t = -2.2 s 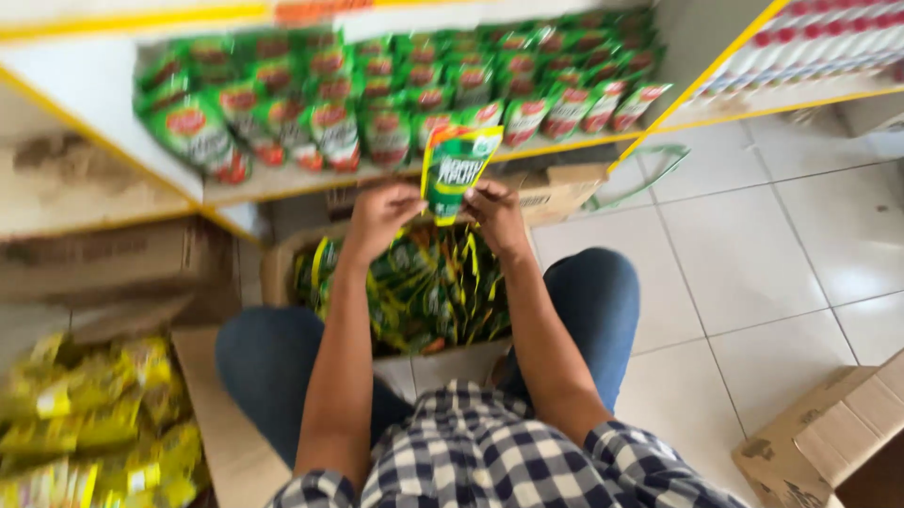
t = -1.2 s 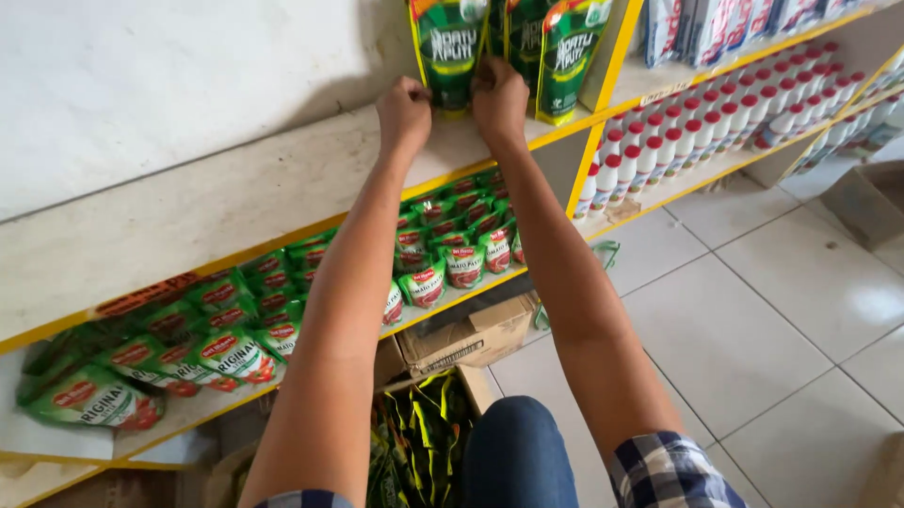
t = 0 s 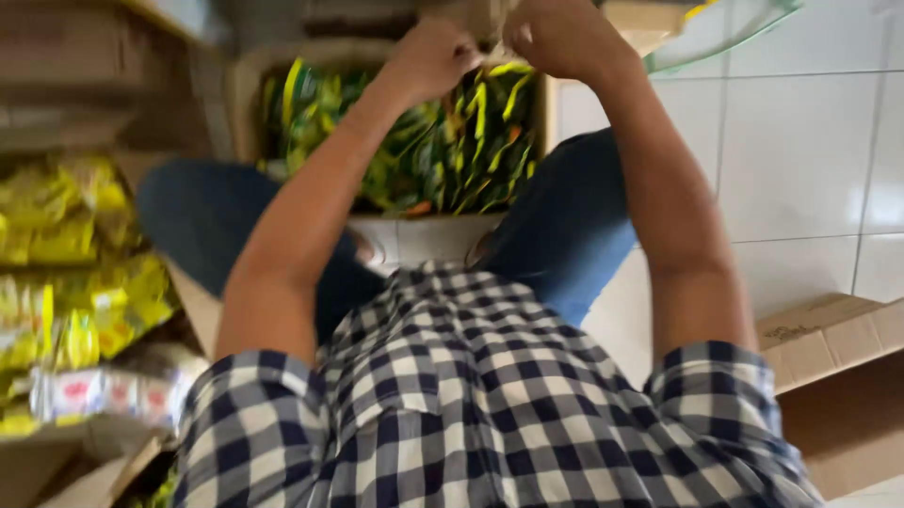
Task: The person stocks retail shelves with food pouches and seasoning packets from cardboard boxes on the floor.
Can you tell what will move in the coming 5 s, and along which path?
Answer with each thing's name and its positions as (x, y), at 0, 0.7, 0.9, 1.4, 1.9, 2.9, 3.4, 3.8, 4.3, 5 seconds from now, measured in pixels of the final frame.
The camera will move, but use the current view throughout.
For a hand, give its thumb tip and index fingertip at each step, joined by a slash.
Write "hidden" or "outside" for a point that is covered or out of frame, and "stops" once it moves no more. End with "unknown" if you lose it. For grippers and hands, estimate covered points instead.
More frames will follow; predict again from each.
green Datu Puti pouch: hidden (432, 165) (443, 149) (462, 120) (432, 41) outside outside outside outside outside
left hand: (478, 62)/(470, 63) (419, 162)/(425, 149) (429, 160)/(431, 143) (431, 128)/(435, 114) (414, 73)/(416, 67) outside outside outside outside (438, 146)/(424, 148)
right hand: (516, 41)/(518, 40) (441, 155)/(441, 153) (445, 128)/(444, 122) (469, 77)/(474, 72) (468, 101)/(456, 85) outside outside outside outside (454, 171)/(473, 163)

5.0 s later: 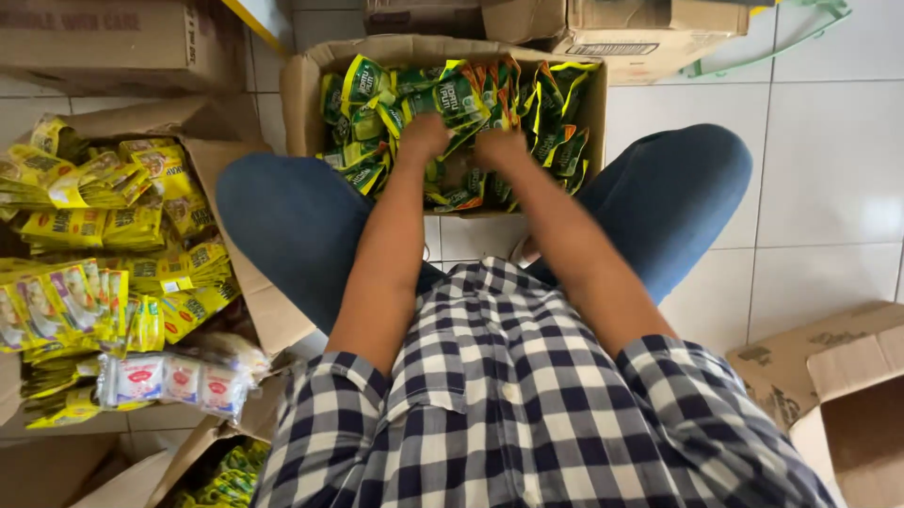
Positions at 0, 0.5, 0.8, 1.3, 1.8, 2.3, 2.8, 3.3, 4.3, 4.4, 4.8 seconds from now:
green Datu Puti pouch: hidden (477, 153) (486, 74) outside outside hidden hidden hidden hidden hidden hidden
left hand: (451, 133)/(437, 133) (457, 181)/(468, 139) (495, 97)/(481, 41) (518, 31)/outside (557, 16)/(551, 1) outside outside outside outside outside (369, 79)/(352, 93)
right hand: (468, 162)/(488, 154) (470, 129)/(482, 138) (523, 11)/(498, 34) (527, 54)/outside (644, 9)/outside outside outside outside outside outside (467, 65)/(467, 52)

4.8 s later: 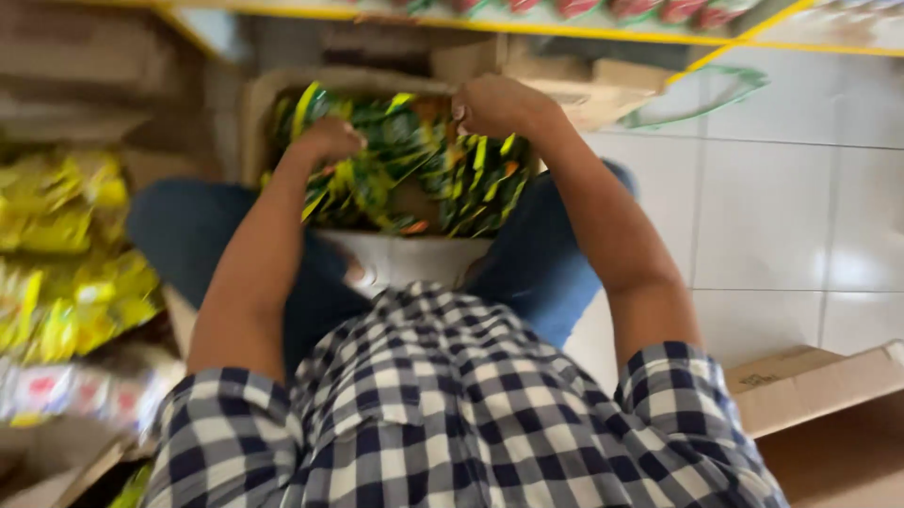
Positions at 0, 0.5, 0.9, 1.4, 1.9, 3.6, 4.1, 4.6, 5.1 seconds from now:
green Datu Puti pouch: hidden hidden (374, 168) (430, 101) outside hidden outside hidden hidden
left hand: (371, 144)/(355, 154) (373, 143)/(372, 139) (363, 158)/(364, 152) (403, 102)/(412, 98) outside unknown
right hand: (460, 137)/(460, 126) (358, 194)/(378, 192) (398, 160)/(403, 165) (463, 74)/(462, 72) outside outside outside (483, 76)/(492, 77) (456, 193)/(464, 187)

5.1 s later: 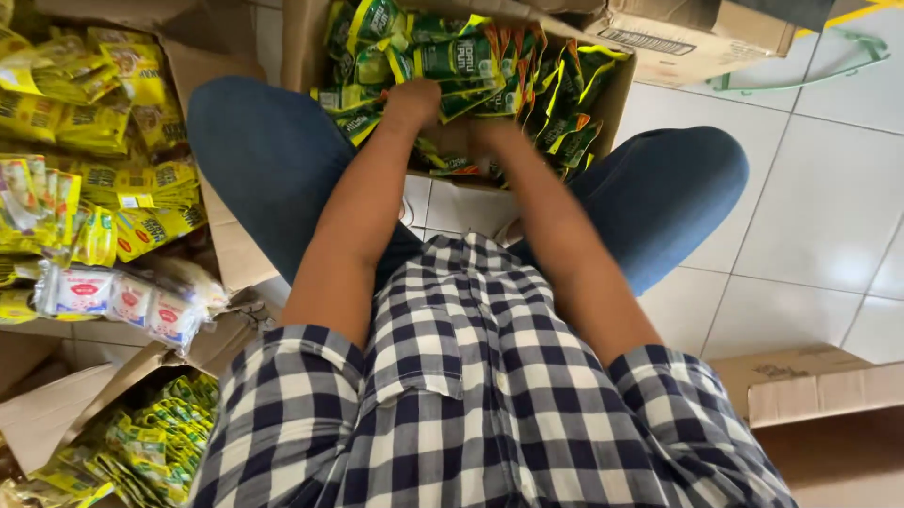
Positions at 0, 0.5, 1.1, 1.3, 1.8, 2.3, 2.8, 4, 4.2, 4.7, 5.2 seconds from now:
green Datu Puti pouch: hidden (461, 112) (502, 68) (506, 40) outside hidden hidden hidden hidden hidden hidden
green Datu Puti pouch: hidden hidden hidden hidden hidden hidden hidden hidden hidden (442, 130) outside
left hand: (434, 104)/(432, 101) (428, 142)/(421, 128) (480, 57)/(474, 50) (476, 41)/(473, 37) outside unknown
right hand: (477, 160)/(486, 155) (482, 115)/(487, 123) (538, 29)/(526, 41) (546, 51)/(544, 37) outside outside outside (491, 69)/(498, 73) (444, 105)/(449, 98) (442, 118)/(450, 115) (503, 22)/(492, 11)

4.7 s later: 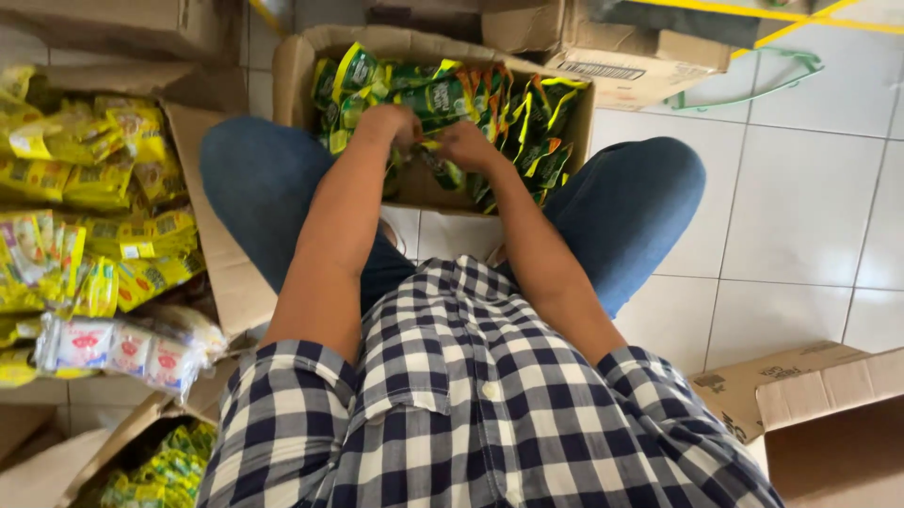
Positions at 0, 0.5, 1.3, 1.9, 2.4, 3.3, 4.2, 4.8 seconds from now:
green Datu Puti pouch: (439, 164) (452, 78) (606, 28) hidden hidden outside hidden hidden
left hand: (403, 156)/(409, 144) (430, 29)/(438, 23) (510, 43)/(514, 29) outside outside outside (389, 115)/(387, 104) (408, 146)/(446, 122)
right hand: (439, 153)/(446, 150) (489, 78)/(478, 68) (621, 30)/(614, 18) outside outside outside (415, 188)/(411, 176) (436, 181)/(434, 167)

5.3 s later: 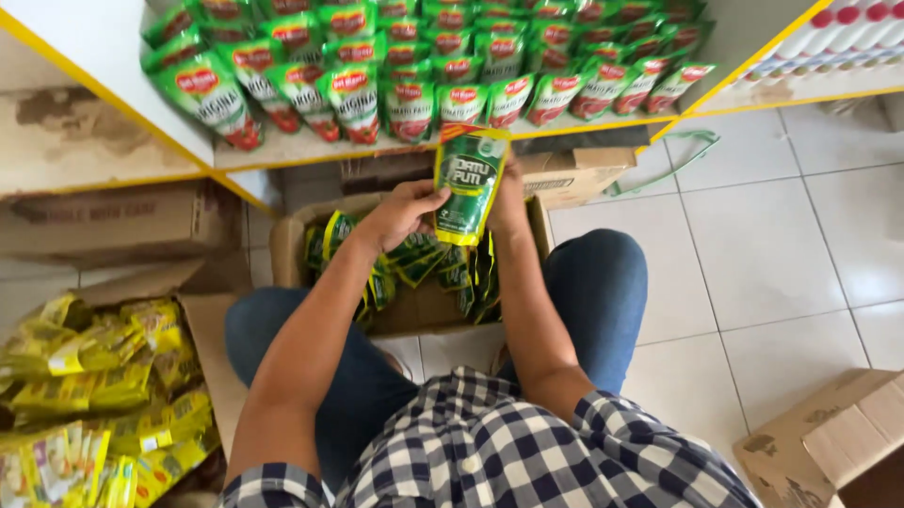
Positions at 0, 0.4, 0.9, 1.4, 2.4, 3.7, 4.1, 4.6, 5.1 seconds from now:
green Datu Puti pouch: (468, 183) (446, 149) outside outside outside outside hidden hidden hidden
green Datu Puti pouch: hidden hidden hidden hidden hidden hidden hidden (376, 303) (420, 251)
left hand: (444, 191)/(457, 193) (423, 163)/(420, 156) outside outside outside (471, 135)/(465, 130) (336, 211)/(336, 197) (382, 204)/(372, 190) (387, 261)/(398, 240)
right hand: (489, 150)/(477, 142) (464, 154)/(458, 149) outside outside outside (512, 65)/(520, 91) (388, 233)/(402, 231) (390, 295)/(402, 299) (436, 244)/(437, 245)

